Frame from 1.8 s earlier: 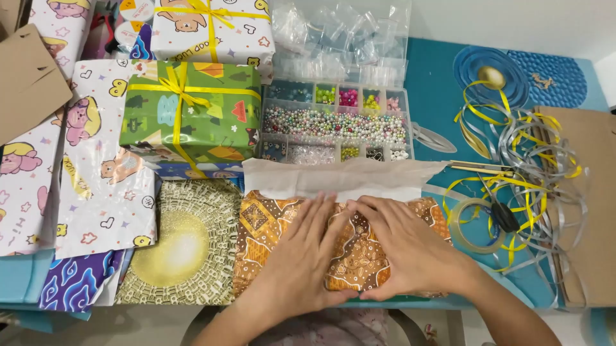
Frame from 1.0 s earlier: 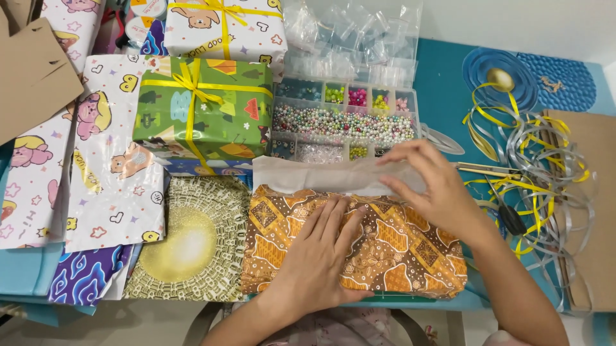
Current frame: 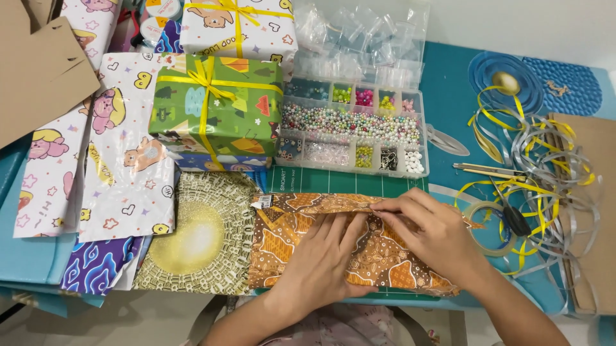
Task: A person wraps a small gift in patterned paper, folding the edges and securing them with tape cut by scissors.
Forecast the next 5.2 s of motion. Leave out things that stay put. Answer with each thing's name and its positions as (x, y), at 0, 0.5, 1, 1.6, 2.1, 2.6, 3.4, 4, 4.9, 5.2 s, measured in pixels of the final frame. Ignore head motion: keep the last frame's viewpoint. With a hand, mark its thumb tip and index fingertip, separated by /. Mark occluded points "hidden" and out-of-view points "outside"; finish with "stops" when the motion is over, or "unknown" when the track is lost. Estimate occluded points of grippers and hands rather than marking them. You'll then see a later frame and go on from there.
gift in orange patterned wrapping paper: (362, 243) (361, 243) (360, 242) (358, 242) (358, 243) (357, 242) (357, 241) (357, 239) (355, 242) (322, 246)
left hand: (377, 294)/(363, 213) (380, 286)/(369, 238) (377, 287)/(362, 234) (374, 283)/(365, 239) (376, 293)/(354, 225) (369, 286)/(352, 236) (360, 284)/(361, 242) (361, 279)/(359, 250) (350, 281)/(352, 240) (315, 292)/(324, 241)
right hand: (381, 219)/(374, 207) (375, 237)/(370, 226) (373, 254)/(370, 242) (364, 253)/(365, 238) (397, 248)/(384, 250) (371, 239)/(370, 237) (367, 238)/(367, 236) (364, 234)/(368, 229) (347, 269)/(364, 215) (437, 249)/(453, 225)

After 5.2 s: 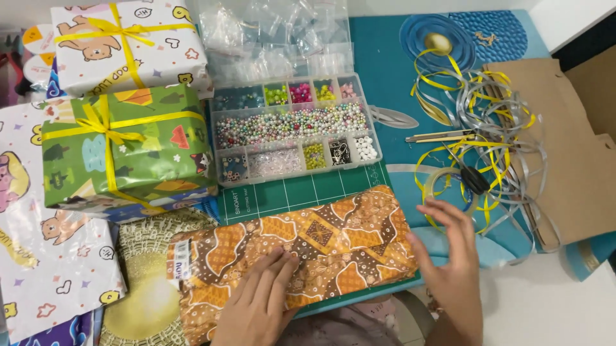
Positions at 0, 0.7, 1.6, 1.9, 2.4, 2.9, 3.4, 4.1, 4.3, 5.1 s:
gift in orange patterned wrapping paper: (296, 261) (291, 261) (286, 257) (285, 259) (290, 266) (288, 263) (283, 262) stops
left hand: (302, 309)/(296, 257) (382, 317)/(372, 230) (359, 291)/(357, 255) (371, 295)/(355, 257) (370, 298)/(360, 248) (376, 298)/(360, 251) (373, 303)/(378, 233) (372, 290)/(358, 252) (381, 294)/(360, 249) (375, 283)/(361, 280)
right hand: (408, 236)/(418, 209) (381, 220)/(392, 199) (397, 280)/(380, 269) (438, 261)/(417, 258) (357, 226)/(347, 195) (360, 199)/(360, 195) (380, 278)/(364, 250) (360, 311)/(358, 257) (369, 284)/(359, 261) (384, 246)/(374, 251)

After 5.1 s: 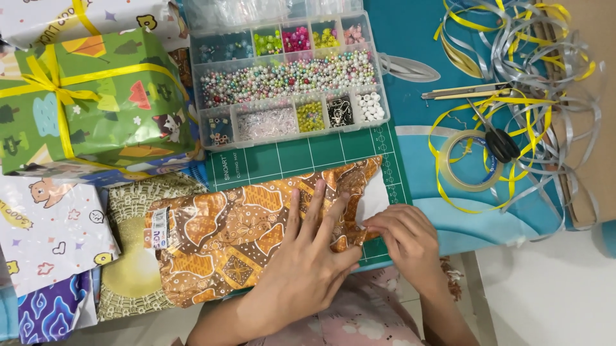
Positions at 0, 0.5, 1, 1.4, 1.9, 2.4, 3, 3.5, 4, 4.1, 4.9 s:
gift in orange patterned wrapping paper: (266, 231) (263, 232) (261, 232) (262, 231) (274, 215) stops
left hand: (360, 263)/(346, 258) (356, 262)/(350, 252) (354, 262)/(346, 232) (354, 261)/(344, 239) (348, 287)/(352, 258) (360, 272)/(365, 240) (358, 260)/(357, 242) (357, 265)/(359, 243) (356, 262)/(362, 245) (353, 260)/(355, 251) (349, 257)/(359, 241)
right hand: (378, 221)/(368, 225) (361, 244)/(364, 241) (368, 228)/(370, 232) (358, 210)/(351, 209) (370, 240)/(371, 240) (369, 240)/(371, 240) (365, 221)/(363, 223) (367, 222)/(370, 225) (368, 216)/(374, 218) (369, 221)/(381, 220) (344, 293)/(343, 261)

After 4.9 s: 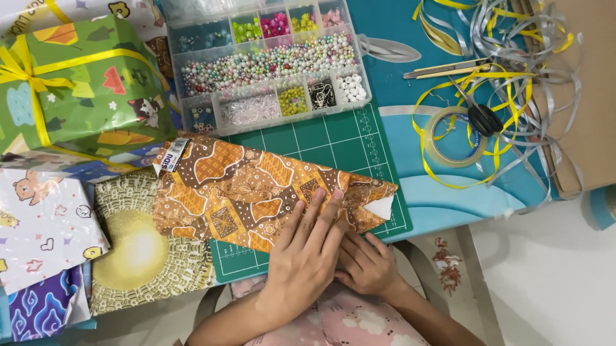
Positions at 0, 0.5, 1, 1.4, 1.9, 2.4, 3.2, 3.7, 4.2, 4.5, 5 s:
gift in orange patterned wrapping paper: (260, 197) (260, 199) (260, 200) (260, 198) (260, 199) (260, 199) (259, 199) (261, 192) (284, 182) (283, 185) (284, 177)
left hand: (333, 234)/(343, 219) (331, 238)/(345, 218) (337, 236)/(351, 194) (336, 234)/(349, 193) (337, 231)/(352, 191) (337, 228)/(341, 188) (335, 227)/(339, 189) (339, 230)/(346, 193) (344, 254)/(365, 225) (334, 256)/(345, 231) (323, 256)/(333, 243)
right hand: (335, 275)/(333, 244) (369, 256)/(363, 222) (365, 198)/(378, 163) (377, 193)/(379, 192) (360, 227)/(362, 230) (345, 228)/(350, 225) (363, 211)/(373, 212) (351, 238)/(349, 238) (369, 266)/(361, 252) (364, 252)/(354, 247) (344, 268)/(341, 248)

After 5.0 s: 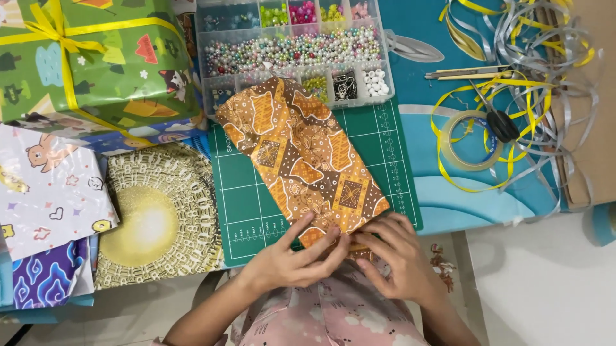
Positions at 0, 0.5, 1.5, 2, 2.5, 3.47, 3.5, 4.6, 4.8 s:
left hand: (337, 246)/(349, 234) (338, 256)/(348, 236) (334, 253)/(346, 236) (336, 247)/(348, 235) (334, 265)/(345, 237) (329, 240)/(343, 219) (331, 238)/(344, 218) (320, 253)/(339, 229) (322, 252)/(337, 229)
right hand: (357, 260)/(353, 241) (356, 298)/(362, 244) (356, 273)/(364, 269) (381, 243)/(367, 230) (362, 254)/(351, 245) (360, 265)/(362, 266) (361, 265)/(362, 266) (356, 244)/(358, 246) (353, 231)/(356, 241)

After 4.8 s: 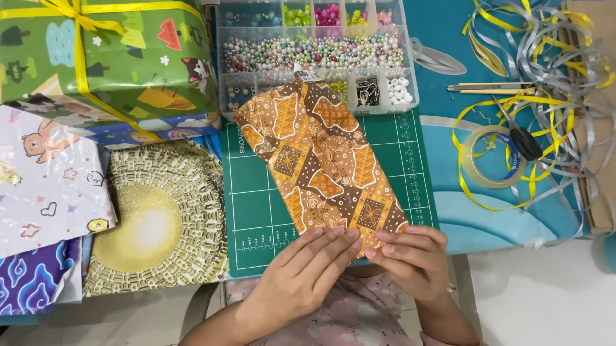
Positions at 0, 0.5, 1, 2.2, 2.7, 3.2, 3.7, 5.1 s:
gift in orange patterned wrapping paper: (321, 171) (321, 168) (322, 165) (356, 208) (352, 197) (334, 187) (342, 172) (328, 187)
roll of clear tape: (494, 157) (494, 157) (494, 157) (494, 157) (494, 157) (494, 157) (497, 157) (407, 275)
left hand: (341, 266)/(358, 241) (349, 259)/(361, 243) (347, 258)/(361, 243) (291, 276)/(307, 272) (251, 244)/(267, 226) (308, 266)/(284, 215) (358, 214)/(354, 188) (405, 292)/(420, 245)
right hand: (369, 244)/(374, 255) (371, 255)/(374, 249) (374, 245)/(373, 249) (372, 295)/(372, 255) (338, 247)/(339, 251) (443, 240)/(450, 237) (469, 168)/(475, 161) (430, 273)/(425, 258)

